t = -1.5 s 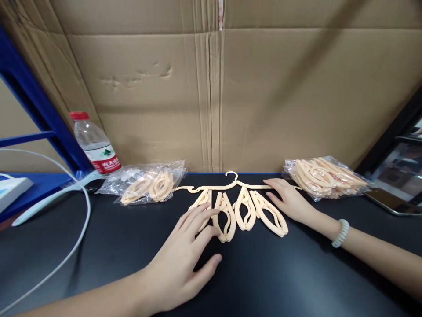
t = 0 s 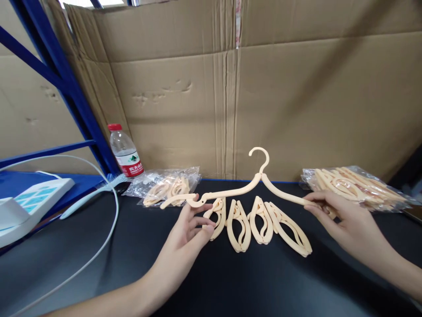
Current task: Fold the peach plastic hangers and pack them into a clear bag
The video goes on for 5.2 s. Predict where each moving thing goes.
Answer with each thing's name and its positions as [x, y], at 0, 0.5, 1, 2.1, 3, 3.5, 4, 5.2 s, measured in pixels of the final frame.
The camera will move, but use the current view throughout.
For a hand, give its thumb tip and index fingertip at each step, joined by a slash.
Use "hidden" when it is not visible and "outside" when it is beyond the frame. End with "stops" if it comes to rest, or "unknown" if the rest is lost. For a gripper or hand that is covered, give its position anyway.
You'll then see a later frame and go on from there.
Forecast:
peach folding hanger: [260, 178] [250, 195] [248, 201] [253, 206] [266, 244] [253, 256] [252, 253] [255, 282]
left hand: [213, 221]/[207, 203] [209, 215]/[196, 195] [213, 218]/[217, 219] [212, 218]/[215, 222] [227, 235]/[221, 248] [237, 249]/[225, 261] [237, 248]/[233, 257] [246, 254]/[230, 245]
right hand: [306, 204]/[303, 202] [307, 213]/[302, 211] [305, 216]/[293, 211] [310, 212]/[294, 207] [306, 209]/[307, 210] [295, 295]/[265, 254] [290, 301]/[263, 248] outside/[252, 267]

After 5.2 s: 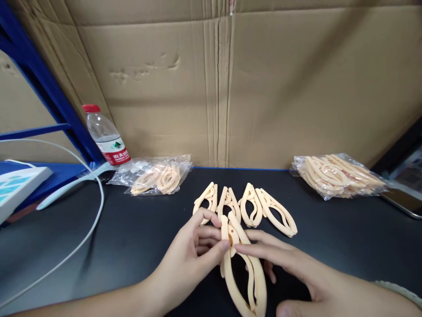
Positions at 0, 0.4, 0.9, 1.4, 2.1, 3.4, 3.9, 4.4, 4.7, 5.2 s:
peach folding hanger: [243, 263] [254, 252] [296, 200] [301, 209] [302, 204] [284, 188] stops
peach folding hanger: [276, 212] [276, 212] [276, 212] [276, 212] [277, 205] [263, 188] stops
peach folding hanger: [251, 205] [251, 205] [251, 205] [251, 205] [252, 203] [243, 182] stops
peach folding hanger: [228, 203] [228, 203] [228, 203] [228, 203] [232, 208] [225, 183] stops
peach folding hanger: [205, 203] [205, 203] [205, 203] [205, 203] [207, 202] [206, 180] stops
left hand: [235, 238]/[219, 230] [236, 244]/[229, 234] [225, 255]/[233, 245] [225, 256]/[235, 252] [229, 277]/[241, 228] outside unknown
right hand: outside/[240, 250] [276, 282]/[246, 234] [291, 191]/[290, 191] [297, 198]/[297, 200] [268, 249]/[253, 211] [250, 271]/[239, 221] unknown

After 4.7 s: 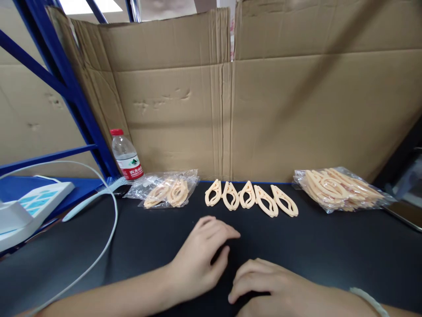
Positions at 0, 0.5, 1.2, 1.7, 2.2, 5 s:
peach folding hanger: [284, 201] [284, 201] [284, 201] [284, 201] [284, 198] [271, 257]
clear plastic bag: [161, 186] [160, 185] [260, 238] [254, 241] [260, 244] [263, 253]
left hand: [229, 254]/[247, 247] [185, 191]/[183, 188] [239, 284]/[244, 277] [232, 238]/[231, 232] [223, 242]/[230, 252] [233, 284]/[268, 269]
right hand: outside outside [291, 198]/[279, 203] [268, 234]/[260, 234] [295, 190]/[280, 185] [288, 303]/[273, 294]

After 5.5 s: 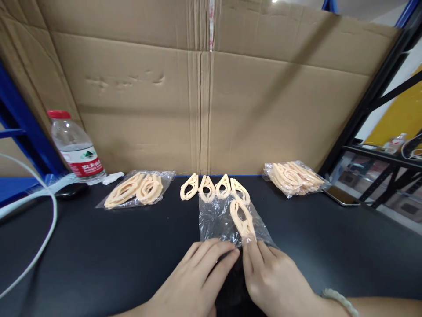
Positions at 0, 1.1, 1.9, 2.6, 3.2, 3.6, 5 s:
peach folding hanger: [243, 220] [234, 215] [232, 220] stops
peach folding hanger: [240, 191] [240, 191] [243, 193] hidden hidden [227, 266] [207, 223]
clear plastic bag: [232, 238] [220, 240] [228, 246] [223, 247] [222, 248] [226, 246] [227, 248]
left hand: [203, 295]/[241, 256] [201, 286]/[234, 253] [210, 271]/[232, 259] [197, 270]/[221, 256] [196, 279]/[223, 256] [195, 281]/[229, 250] [198, 306]/[242, 258]
right hand: [256, 261]/[242, 244] [237, 253]/[235, 251] [252, 185]/[242, 184] unknown

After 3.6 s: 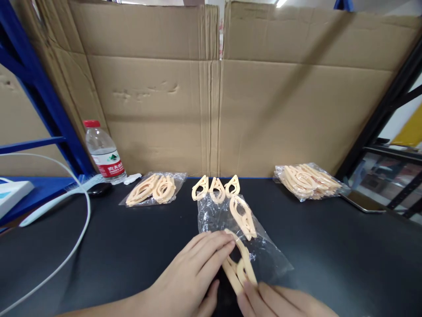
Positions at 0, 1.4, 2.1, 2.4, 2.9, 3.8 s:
peach folding hanger: [239, 263] [218, 222] [218, 228] [215, 229] [216, 222] [216, 222]
left hand: [208, 275]/[240, 247] [212, 298]/[253, 255] [206, 236]/[208, 210] [209, 237]/[212, 208] [212, 257]/[225, 221] [218, 293]/[237, 248]
right hand: [254, 291]/[241, 272] [233, 291]/[222, 270] [227, 282]/[212, 248] [228, 287]/[213, 247] unknown

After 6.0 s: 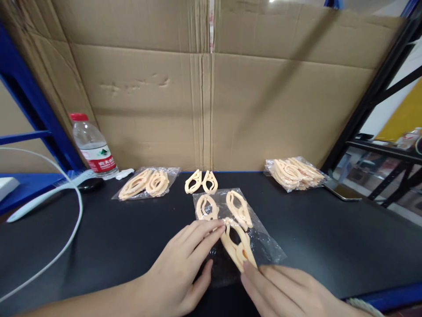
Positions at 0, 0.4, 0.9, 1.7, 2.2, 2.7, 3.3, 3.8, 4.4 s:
peach folding hanger: hidden [233, 205] [224, 205] stops
peach folding hanger: [210, 182] [210, 182] [210, 182] [218, 179] [256, 184] [236, 192] [203, 206] stops
peach folding hanger: [193, 182] [193, 182] [193, 182] [193, 182] [193, 182] [193, 182] [193, 182] [192, 182] [216, 179]
clear plastic bag: [232, 233] [227, 230] [230, 228] [230, 230] [231, 230] [231, 229] [224, 228] [228, 230] [227, 231]
left hand: [204, 257]/[228, 232] [201, 261]/[228, 234] [201, 259]/[230, 232] [201, 261]/[227, 240] [202, 261]/[225, 240] [202, 257]/[224, 225] [197, 260]/[220, 225] [204, 265]/[222, 233] [203, 260]/[218, 247]

